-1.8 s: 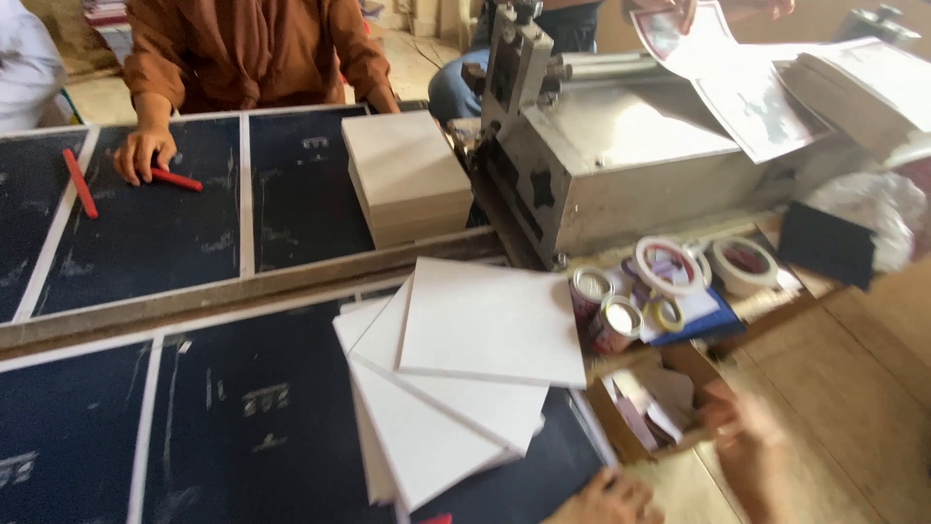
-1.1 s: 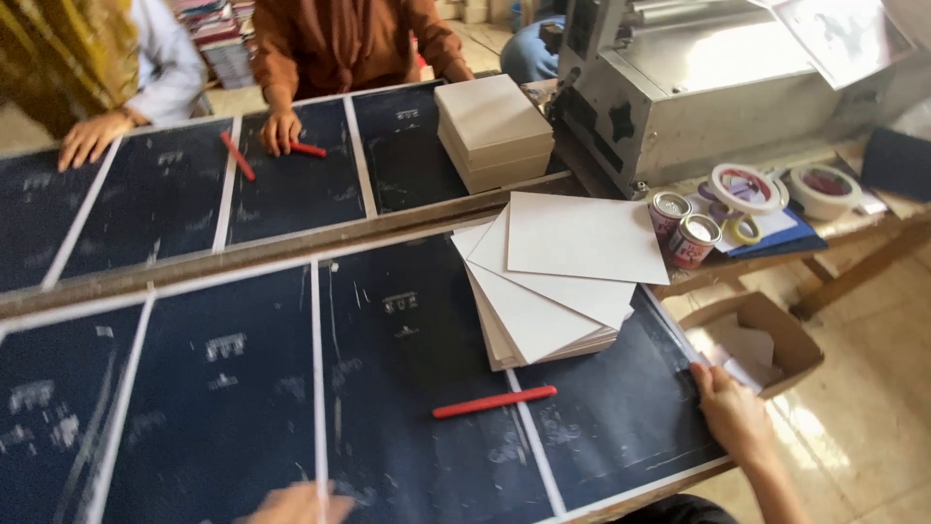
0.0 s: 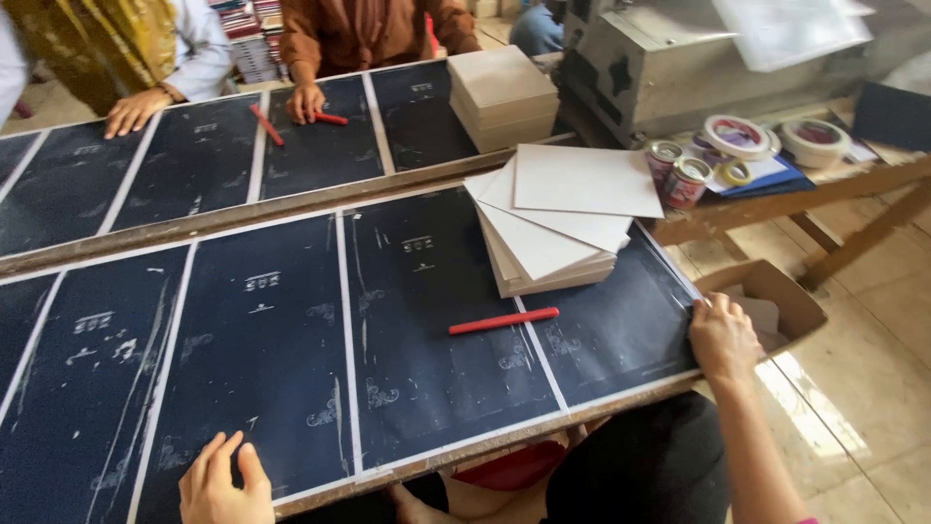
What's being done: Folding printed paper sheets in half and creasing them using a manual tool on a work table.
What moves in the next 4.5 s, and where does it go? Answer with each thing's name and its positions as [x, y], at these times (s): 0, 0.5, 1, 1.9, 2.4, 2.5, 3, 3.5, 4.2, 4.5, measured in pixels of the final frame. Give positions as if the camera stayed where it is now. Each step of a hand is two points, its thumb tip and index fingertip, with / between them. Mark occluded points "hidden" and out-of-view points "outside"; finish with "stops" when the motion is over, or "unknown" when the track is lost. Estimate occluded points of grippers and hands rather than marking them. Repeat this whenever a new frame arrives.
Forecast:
red stick creasing tool: [503, 320] [503, 320] [503, 320] [503, 320] [503, 320] [511, 316] [651, 261] [667, 230] [629, 145] [631, 162]
white insert board: [585, 180] [585, 180] [585, 180] [585, 180] [585, 180] [585, 180] [585, 180] [582, 177] [589, 194] [572, 213]
left hand: [240, 444]/[237, 434] [233, 449]/[241, 439] [438, 484]/[421, 468] [434, 486]/[419, 474] [427, 487]/[415, 475] [424, 490]/[418, 473] [407, 500]/[416, 476] [403, 496]/[416, 478] [488, 292]/[482, 268] [511, 230]/[485, 240]
right hand: [697, 301]/[707, 301] [618, 401]/[623, 368] [504, 450]/[524, 426] [507, 452]/[519, 432] [519, 341]/[492, 322] [511, 331]/[477, 310] [627, 263]/[635, 261] [638, 217]/[651, 229] [634, 163]/[621, 145] [611, 174]/[619, 184]

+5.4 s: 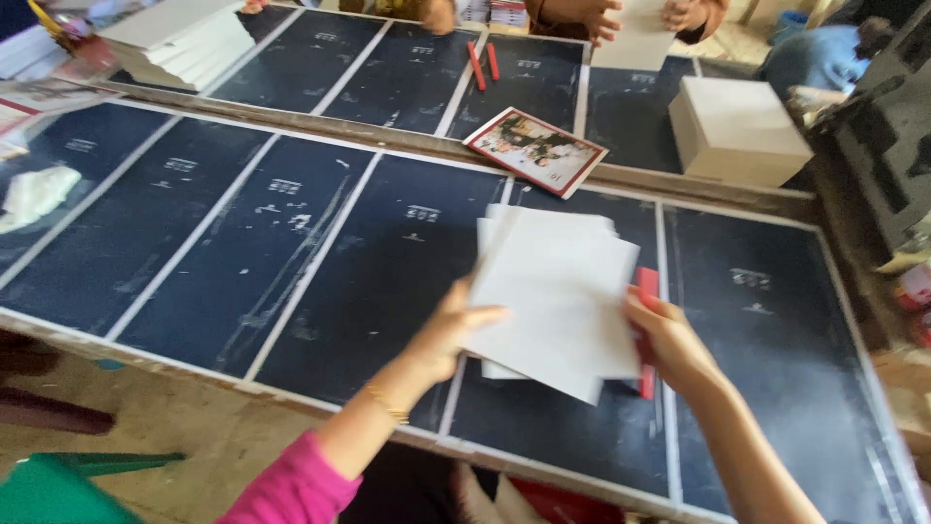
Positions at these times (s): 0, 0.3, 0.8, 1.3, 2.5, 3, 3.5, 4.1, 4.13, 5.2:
red stick creasing tool: [647, 332] [488, 314] [701, 342] [726, 393] [711, 354] [710, 356] [675, 417] outside outside outside
stack of white boards: [556, 301] [396, 290] [555, 270] [751, 276] [751, 259] stops
red-bordered folded printed sheet: hidden hidden hidden hidden [630, 188] [613, 171] [561, 417] [526, 434] [530, 434] [626, 382]
white insert board: [556, 295] [399, 279] [560, 259] [761, 267] [780, 222] stops
left hand: [515, 307]/[492, 277] [366, 310]/[343, 282] [529, 289]/[505, 262] [696, 273]/[655, 254] [547, 255]/[544, 257] [598, 201]/[586, 183] [514, 469]/[528, 443] [462, 496]/[473, 486] [466, 495]/[476, 484] [460, 443]/[463, 406]
right hand: [617, 295]/[610, 301] [464, 284]/[460, 285] [671, 345]/[664, 331] [694, 371]/[707, 344] [686, 337]/[697, 329] [685, 328]/[696, 322] [652, 400]/[677, 402] outside/[484, 513] outside/[486, 516] [802, 480]/[794, 501]

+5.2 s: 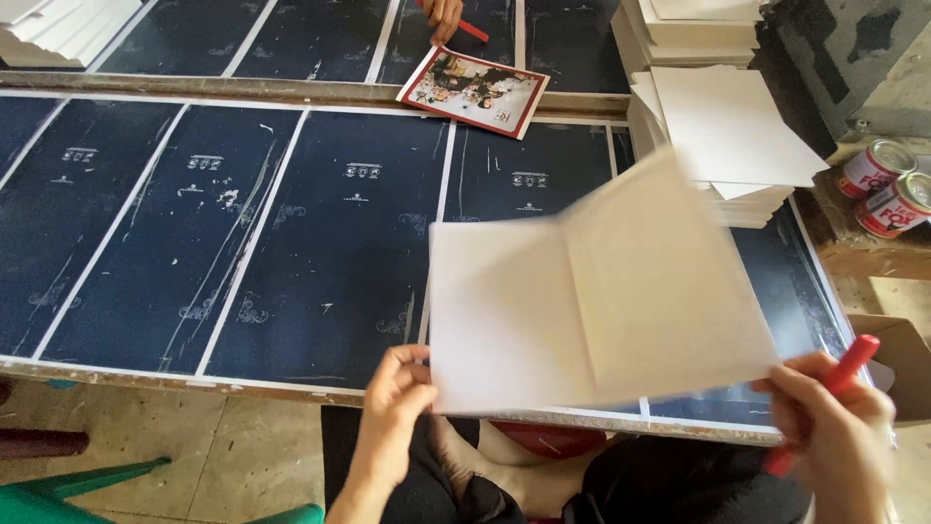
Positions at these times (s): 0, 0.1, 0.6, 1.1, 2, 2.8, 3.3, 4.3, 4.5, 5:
red stick creasing tool: [823, 403] [822, 371] [795, 161] [749, 225] [642, 374] [638, 375] [652, 448] [612, 385] stops
red-bordered folded printed sheet: [589, 306] [580, 310] [551, 311] stops
white insert board: [733, 125] [733, 125] [719, 124] [731, 102] [533, 300] [521, 321] [521, 321] hidden hidden hidden
left hand: [436, 394]/[434, 358] [434, 384]/[433, 347] [447, 369]/[452, 325] [432, 359]/[431, 322] [464, 355]/[464, 306] [487, 376]/[484, 316] [477, 390]/[479, 328] [496, 367]/[496, 318] stops
right hand: [763, 371]/[757, 391] [790, 373]/[785, 384] [748, 170]/[795, 175] [787, 151]/[807, 139] [594, 372]/[609, 362] [596, 375]/[596, 350] [609, 441]/[620, 469] [554, 386]/[557, 343] [553, 387]/[557, 344] [585, 383]/[563, 351]

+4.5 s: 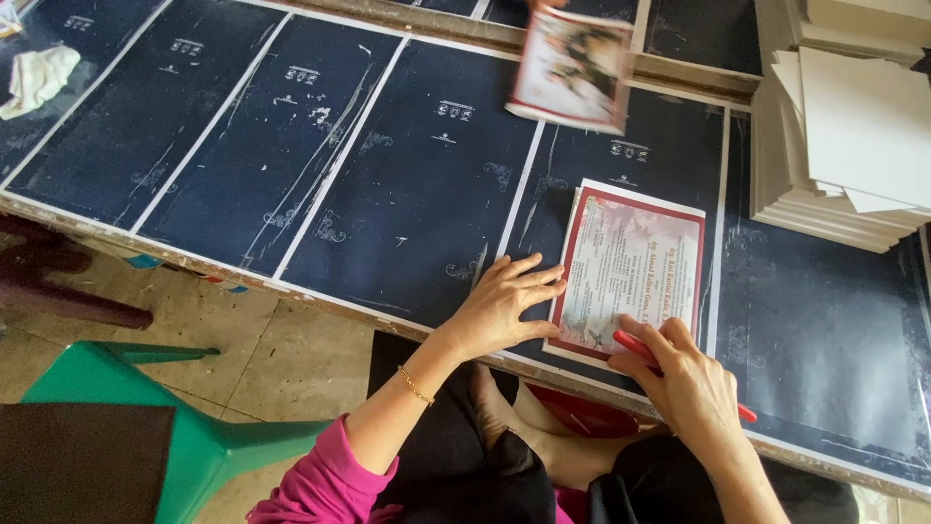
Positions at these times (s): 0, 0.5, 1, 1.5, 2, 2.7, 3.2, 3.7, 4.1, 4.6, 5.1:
red stick creasing tool: [681, 376] [683, 369] [684, 229] [700, 232] [720, 320] [792, 273] [790, 274] [789, 272] [786, 275] [701, 344] [709, 381]
red-bordered folded printed sheet: [628, 279] [628, 279] [628, 279] [628, 279] [628, 279] [496, 232] [331, 176] [334, 173] [522, 248] [622, 277] [622, 277]
red-bordered folded printed sheet: hidden hidden hidden hidden hidden hidden hidden hidden [340, 98] [340, 98] [535, 138]
left hand: [556, 332]/[565, 283] [558, 335]/[567, 285] [564, 335]/[568, 292] [563, 333]/[568, 288] [557, 333]/[572, 287] [501, 287]/[496, 224] [417, 208]/[427, 172] [336, 168]/[338, 151] [497, 265]/[485, 235] [334, 144]/[283, 120] [527, 249]/[546, 231]
right hand: [614, 361]/[625, 321] [648, 365]/[632, 328] [636, 212]/[631, 205] [665, 217]/[659, 212] [684, 299]/[659, 280] [767, 246]/[767, 233] [765, 245]/[766, 233] [760, 244]/[762, 230] [758, 246]/[763, 234] [643, 325]/[664, 288] [647, 352]/[675, 336]

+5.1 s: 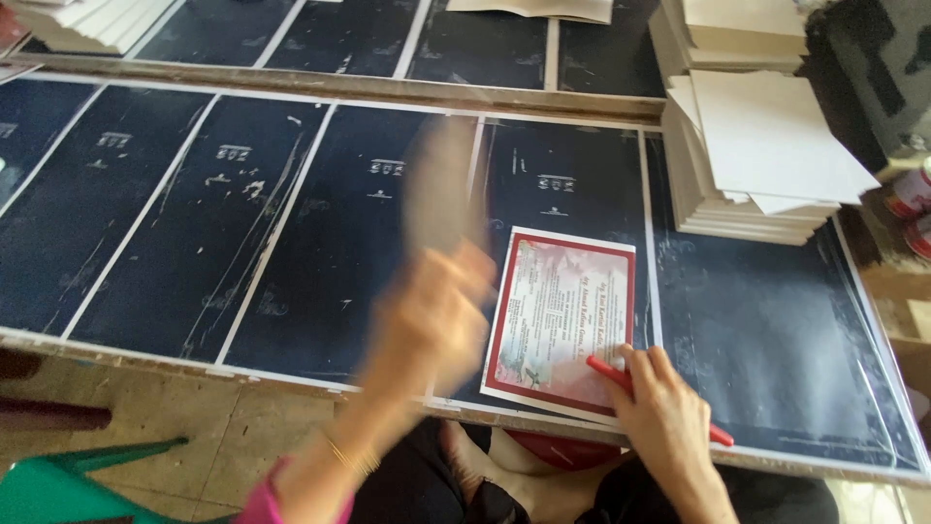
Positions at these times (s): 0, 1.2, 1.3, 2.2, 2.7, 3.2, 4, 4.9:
red stick creasing tool: [658, 400] [530, 419] [537, 413] [879, 418] [861, 160] [874, 147] [676, 403] [672, 404]
red-bordered folded printed sheet: [444, 196] [566, 335] [568, 334] [636, 324] [560, 327] stops
white insert board: [778, 135] [778, 135] [778, 135] [778, 135] [767, 133] [783, 114] [569, 314] [551, 330]
left hand: [453, 304]/[467, 284] [496, 386]/[510, 362] [500, 387]/[512, 359] [481, 359]/[482, 318] [474, 370]/[485, 329] [475, 365]/[486, 355] [493, 365]/[494, 317] [498, 383]/[506, 327]
right hand: [595, 381]/[620, 360] [517, 414]/[514, 408] [521, 412]/[518, 415] [824, 415]/[817, 414] [797, 179]/[869, 196] [839, 180]/[873, 168] [628, 395]/[645, 389] [622, 394]/[621, 362]

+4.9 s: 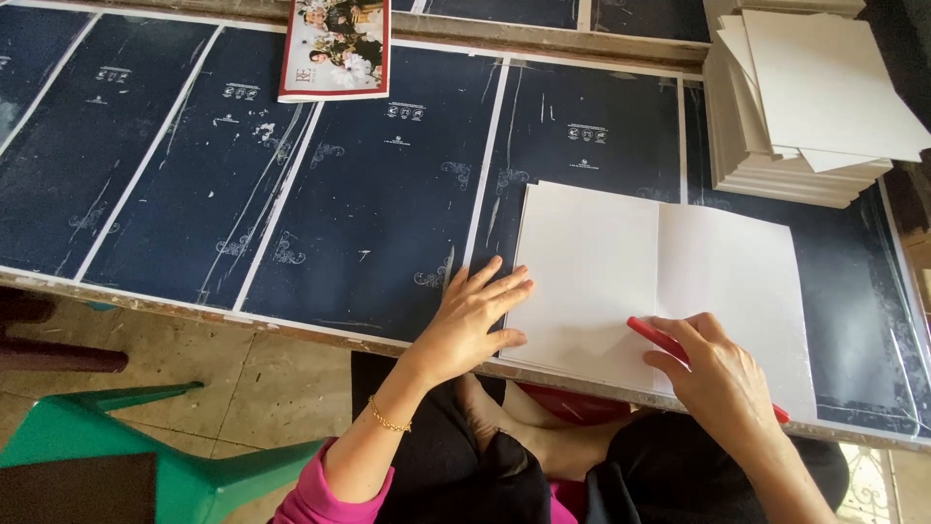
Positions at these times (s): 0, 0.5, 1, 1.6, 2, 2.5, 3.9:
red stick creasing tool: [701, 367] [692, 451] [669, 388] [665, 264] [563, 212] [665, 391] [704, 272]
red-bordered folded printed sheet: [684, 298] [684, 298] [684, 298] [684, 298] [684, 298] [684, 298] [626, 268]
left hand: [525, 340]/[534, 284] [522, 352]/[534, 294] [505, 299]/[518, 266] [525, 348]/[531, 303] [528, 349]/[531, 304] [522, 349]/[533, 297] [556, 238]/[563, 214]
right hand: [650, 355]/[650, 323] [658, 457]/[652, 440] [627, 379]/[617, 346] [637, 236]/[619, 233] [535, 194]/[526, 184] [641, 370]/[606, 355] [674, 280]/[683, 278]

